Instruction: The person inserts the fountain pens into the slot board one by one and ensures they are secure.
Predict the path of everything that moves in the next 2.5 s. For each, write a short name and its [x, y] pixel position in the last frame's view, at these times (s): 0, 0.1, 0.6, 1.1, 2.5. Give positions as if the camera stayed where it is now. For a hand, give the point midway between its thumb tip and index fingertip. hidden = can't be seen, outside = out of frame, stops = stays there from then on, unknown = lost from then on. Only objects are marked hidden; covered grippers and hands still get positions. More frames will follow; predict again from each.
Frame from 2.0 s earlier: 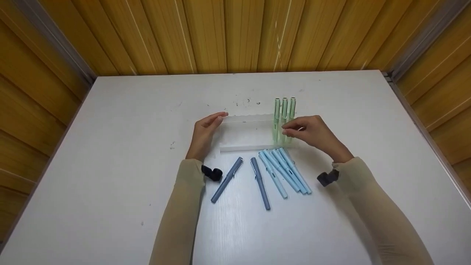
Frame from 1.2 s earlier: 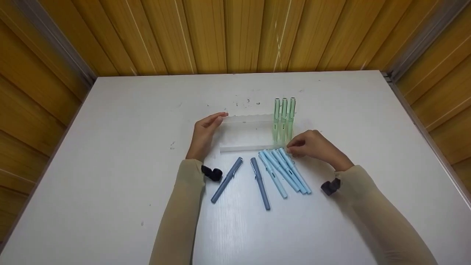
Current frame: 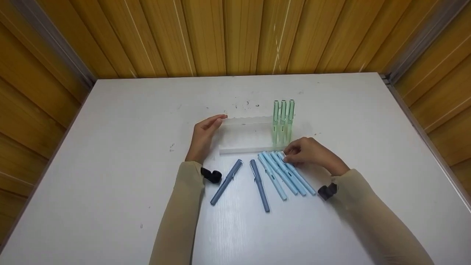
light blue fountain pen: [298, 174] [299, 175] [301, 177] [303, 178] [296, 161]
right hand: [289, 161] [289, 161] [288, 162] [289, 164] [287, 143]

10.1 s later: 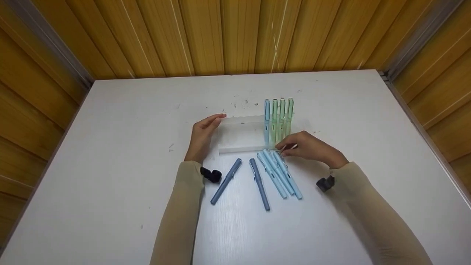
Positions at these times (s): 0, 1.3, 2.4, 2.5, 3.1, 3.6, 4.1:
light blue fountain pen: [288, 175] [290, 180] [280, 185] [280, 185] [279, 181] [278, 173] [276, 166]
right hand: [283, 156] [283, 163] [287, 167] [287, 167] [286, 160] [281, 150] [277, 142]

